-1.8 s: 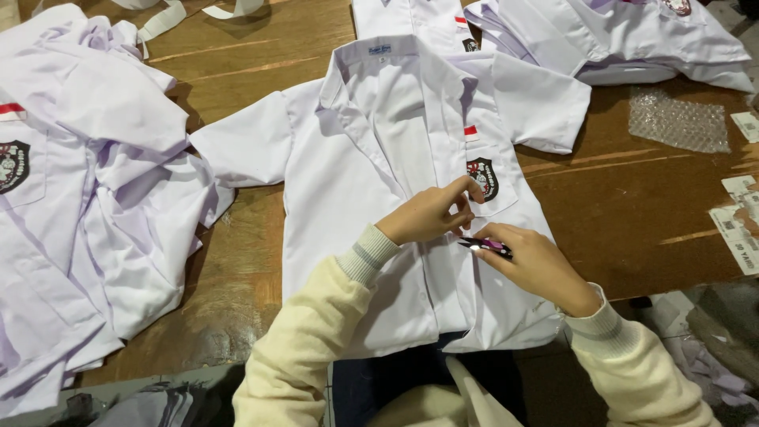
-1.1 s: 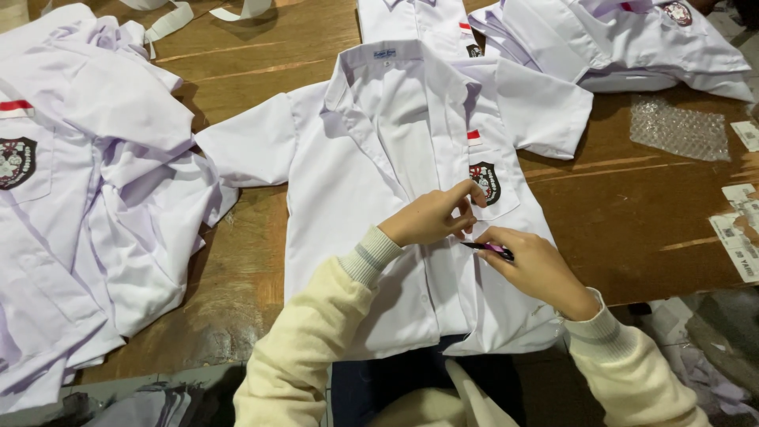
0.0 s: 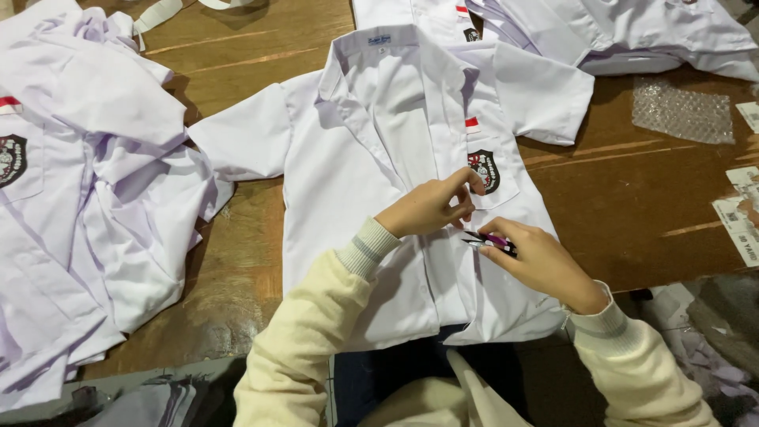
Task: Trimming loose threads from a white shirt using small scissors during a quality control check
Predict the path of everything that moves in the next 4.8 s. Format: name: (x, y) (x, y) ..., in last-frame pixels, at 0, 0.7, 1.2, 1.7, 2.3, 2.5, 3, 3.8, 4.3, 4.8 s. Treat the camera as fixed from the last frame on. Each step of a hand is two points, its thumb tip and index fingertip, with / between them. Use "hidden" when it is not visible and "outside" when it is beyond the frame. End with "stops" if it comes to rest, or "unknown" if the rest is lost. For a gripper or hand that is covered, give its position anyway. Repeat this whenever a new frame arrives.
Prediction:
small purple and black thread snips: (491, 240) (493, 240) (508, 227) (505, 227) (484, 314) (469, 317) (504, 317) (516, 337) (559, 326) (562, 130)
left hand: (472, 209)/(480, 194) (472, 210)/(480, 196) (417, 198)/(416, 183) (190, 374)/(180, 379) (300, 232)/(288, 232) (418, 162)/(406, 152) (454, 158)/(442, 118) (442, 139)/(428, 104) (419, 118)/(419, 104) (285, 95)/(283, 70)
right hand: (484, 250)/(480, 233) (482, 247)/(477, 234) (502, 233)/(498, 217) (503, 233)/(498, 219) (454, 326)/(487, 315) (447, 325)/(476, 316) (496, 339)/(500, 323) (484, 351)/(510, 342) (520, 340)/(547, 331) (527, 144)/(542, 136)

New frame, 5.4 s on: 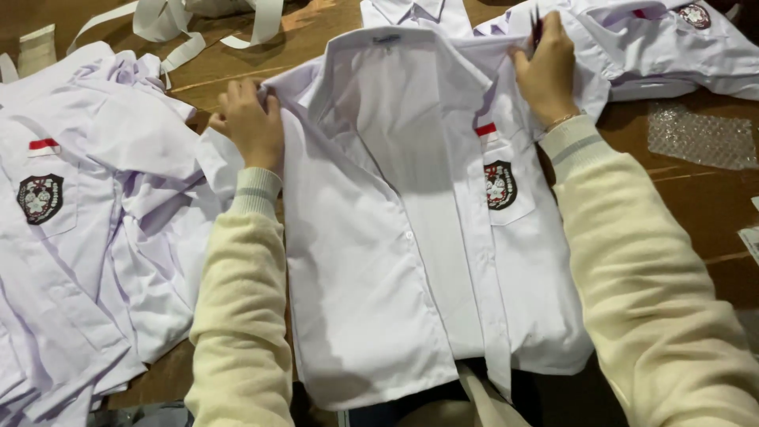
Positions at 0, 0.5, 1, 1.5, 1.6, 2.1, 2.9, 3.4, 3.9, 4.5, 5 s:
small purple and black thread snips: (536, 31) (508, 45) (497, 177) (508, 216) (508, 212) (503, 225) (498, 226) (494, 224) (494, 226) (519, 246) (516, 281)
left hand: (270, 97)/(264, 90) (304, 121)/(283, 86) (453, 213)/(450, 207) (484, 242)/(463, 240) (487, 242)/(464, 241) (472, 234)/(462, 235) (470, 231)/(464, 233) (470, 232)/(465, 234) (471, 233)/(465, 235) (479, 237)/(476, 239) (485, 244)/(482, 249)
right hand: (512, 49)/(536, 33) (491, 66)/(504, 52) (479, 192)/(496, 177) (501, 223)/(499, 203) (500, 223)/(499, 200) (498, 233)/(494, 216) (494, 235)/(490, 219) (491, 232)/(488, 219) (490, 230)/(488, 220) (508, 253)/(504, 235) (509, 291)/(503, 273)

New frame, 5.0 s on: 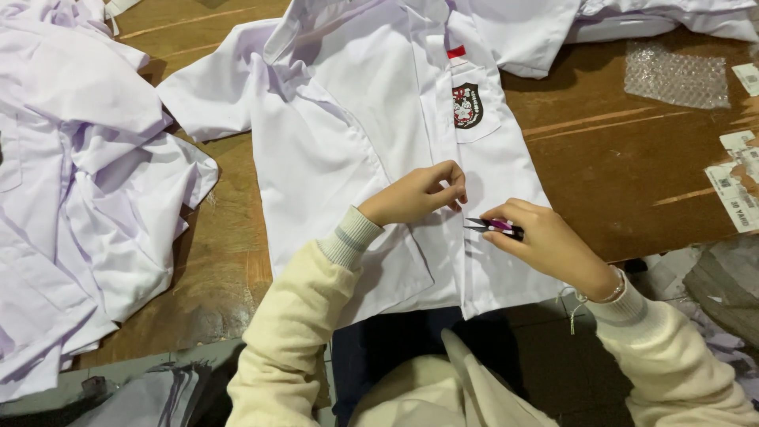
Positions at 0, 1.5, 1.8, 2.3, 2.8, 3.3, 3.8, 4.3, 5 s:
small purple and black thread snips: (496, 227) (483, 233) (484, 232) (496, 220) (492, 210) stops
left hand: (465, 189)/(461, 195) (470, 192)/(467, 200) (470, 191)/(468, 199) (398, 253)/(392, 254) (218, 389)/(213, 397) (216, 360)/(201, 339) (459, 255)/(466, 246) (462, 245)/(460, 248) (454, 252)/(454, 240)
right hand: (489, 236)/(483, 219) (478, 240)/(472, 229) (477, 238)/(472, 228) (484, 226)/(480, 212) (479, 218)/(476, 204) (486, 219)/(483, 202) stops

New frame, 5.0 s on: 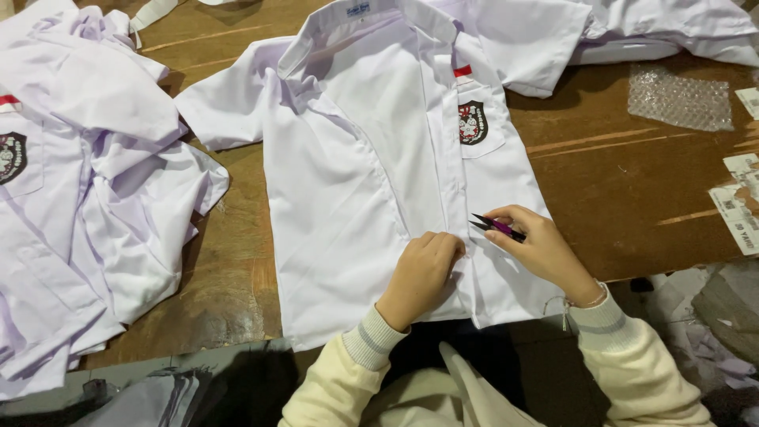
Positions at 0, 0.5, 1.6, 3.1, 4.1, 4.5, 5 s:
small purple and black thread snips: (498, 227) (499, 227) (499, 227) (502, 246) stops
left hand: (456, 265)/(456, 254) (462, 259)/(462, 260) (464, 254)/(475, 263) (463, 242)/(461, 239) stops
right hand: (488, 233)/(485, 215) (488, 233)/(485, 216) (488, 234)/(486, 215) (493, 256)/(487, 238) (485, 253)/(479, 239) stops

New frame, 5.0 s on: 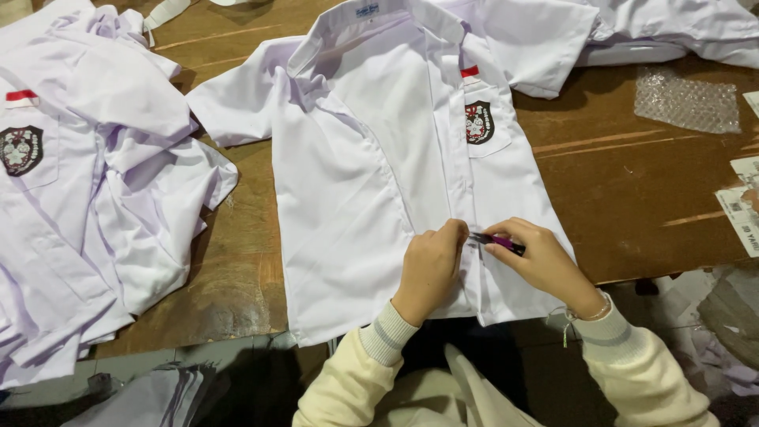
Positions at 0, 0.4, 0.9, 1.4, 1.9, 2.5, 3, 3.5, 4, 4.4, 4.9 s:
small purple and black thread snips: (498, 242) (507, 228) (504, 228) (507, 227) (507, 228) (496, 251) (521, 251) (525, 253) (520, 257) (523, 258) (517, 259)
left hand: (458, 240)/(462, 236) (385, 303)/(383, 307) (286, 374)/(269, 372) (272, 368)/(267, 363) (289, 347)/(282, 349) (393, 377)/(405, 373) (478, 246)/(465, 248) (464, 239)/(464, 249) (434, 234)/(437, 240) (417, 255)/(412, 253) (226, 342)/(212, 358)
right hand: (486, 248)/(481, 235) (501, 235)/(495, 225) (500, 236)/(493, 226) (502, 233)/(495, 222) (501, 233)/(495, 225) (468, 266)/(494, 256) (498, 268)/(512, 252) (501, 268)/(516, 253) (496, 275)/(511, 257) (499, 275)/(513, 256) (491, 276)/(507, 262)

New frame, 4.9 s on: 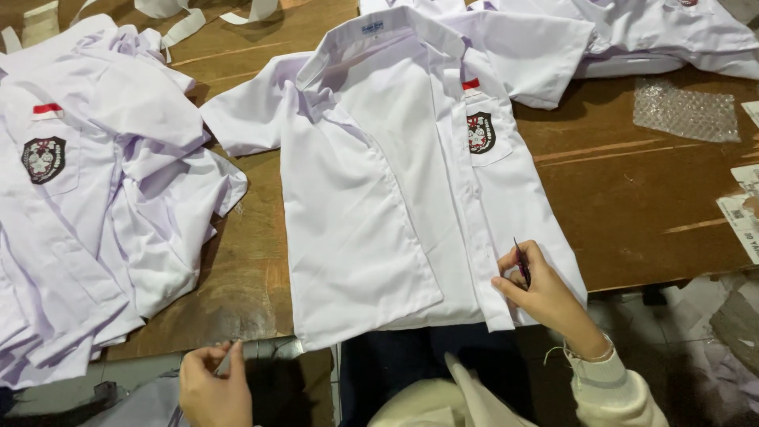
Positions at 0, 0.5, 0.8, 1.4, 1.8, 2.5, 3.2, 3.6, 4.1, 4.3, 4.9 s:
small purple and black thread snips: (522, 263) (508, 288) (491, 294) (486, 299) (470, 303) (468, 305) (468, 308) (466, 310) (459, 313) (486, 300) (548, 285)
left hand: (236, 344)/(222, 360) (380, 256)/(375, 240) (413, 144)/(411, 141) (470, 81)/(468, 61) (446, 82)/(458, 43) (445, 73)/(463, 46) (401, 85)/(391, 56) (402, 82)/(396, 72) (394, 93)/(398, 82) (380, 92)/(388, 82) (360, 120)/(368, 116)
right hand: (496, 280)/(512, 267) (483, 297)/(500, 287) (474, 298)/(487, 292) (467, 303)/(478, 297) (458, 306)/(467, 300) (465, 311)/(467, 299) (459, 309)/(468, 300) (446, 323)/(466, 304) (461, 320)/(462, 304) (476, 309)/(481, 298) (533, 294)/(548, 285)

